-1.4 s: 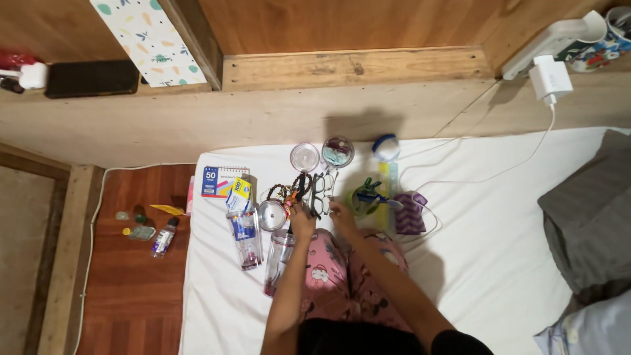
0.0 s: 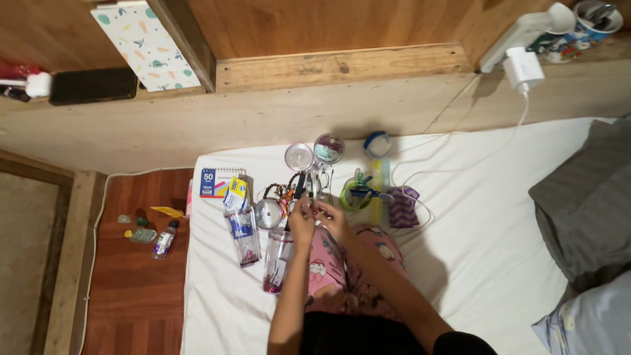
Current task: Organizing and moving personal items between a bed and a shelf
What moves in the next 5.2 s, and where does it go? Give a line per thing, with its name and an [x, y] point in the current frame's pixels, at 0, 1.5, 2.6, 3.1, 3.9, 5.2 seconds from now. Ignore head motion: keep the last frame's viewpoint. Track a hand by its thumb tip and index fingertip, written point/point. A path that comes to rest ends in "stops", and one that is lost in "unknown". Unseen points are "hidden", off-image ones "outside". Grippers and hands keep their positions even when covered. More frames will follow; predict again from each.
clear-framed glasses: [312, 194] [340, 188] [490, 50] outside outside hidden
left hand: [311, 210]/[310, 198] [321, 178]/[326, 166] [467, 100]/[469, 66] outside outside [323, 158]/[325, 145]
right hand: [317, 209]/[317, 198] [353, 208]/[352, 190] [452, 108]/[487, 66] outside outside [354, 154]/[360, 130]

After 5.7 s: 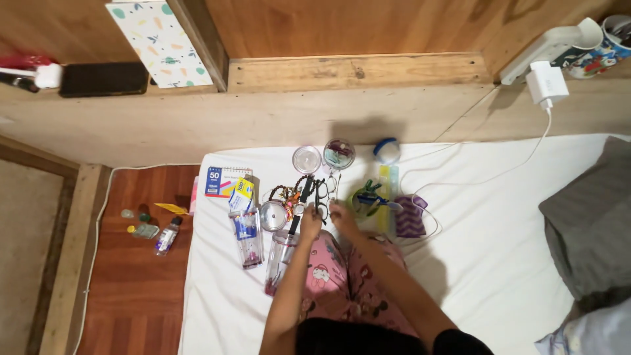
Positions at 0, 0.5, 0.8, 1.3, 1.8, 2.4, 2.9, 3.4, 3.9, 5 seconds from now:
black-framed glasses: [321, 200] [318, 201] [319, 202] [322, 184] [338, 169] [390, 119] outside outside outside hidden
left hand: [322, 209]/[318, 204] [322, 215]/[315, 210] [316, 217]/[314, 210] [324, 207]/[319, 195] [348, 191]/[342, 179] [398, 156]/[386, 128] [495, 3]/outside outside outside [313, 173]/[311, 161]
right hand: [331, 213]/[329, 204] [326, 222]/[323, 211] [330, 217]/[329, 210] [333, 200]/[331, 193] [345, 196]/[343, 188] [393, 152]/[404, 127] [484, 7]/outside outside outside [346, 176]/[347, 162]

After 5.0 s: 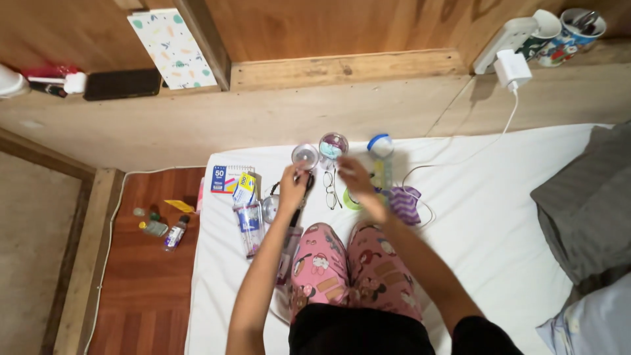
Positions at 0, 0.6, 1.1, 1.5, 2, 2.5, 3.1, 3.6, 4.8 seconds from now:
thin wire-framed glasses: [331, 189] [324, 198] [321, 200] [324, 199] [326, 178] [361, 83] outside outside hidden
left hand: [307, 173]/[306, 162] [327, 211]/[318, 205] [326, 210]/[320, 208] [322, 205]/[321, 203] [332, 190]/[325, 178] [367, 114]/[354, 89] outside outside [307, 117]/[295, 94]
right hand: [338, 174]/[338, 162] [330, 215]/[332, 204] [325, 218]/[324, 213] [324, 216]/[325, 209] [330, 193]/[335, 183] [368, 114]/[368, 101] outside outside [374, 88]/[373, 73]

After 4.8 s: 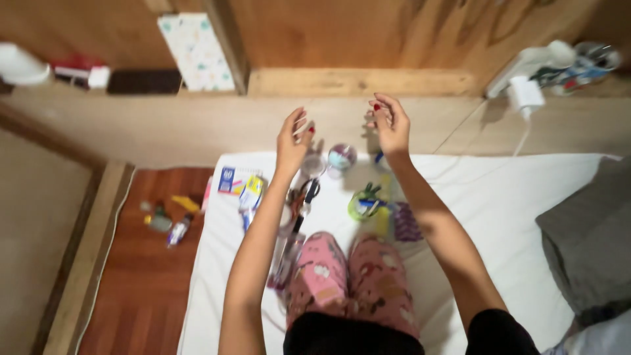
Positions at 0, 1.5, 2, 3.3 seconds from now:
left hand: [312, 131]/[302, 108] [303, 234]/[289, 208] [316, 221]/[308, 210] [307, 206]/[302, 200]
right hand: [377, 108]/[377, 95] [309, 224]/[315, 217] [318, 216]/[322, 213] [355, 225]/[358, 222]

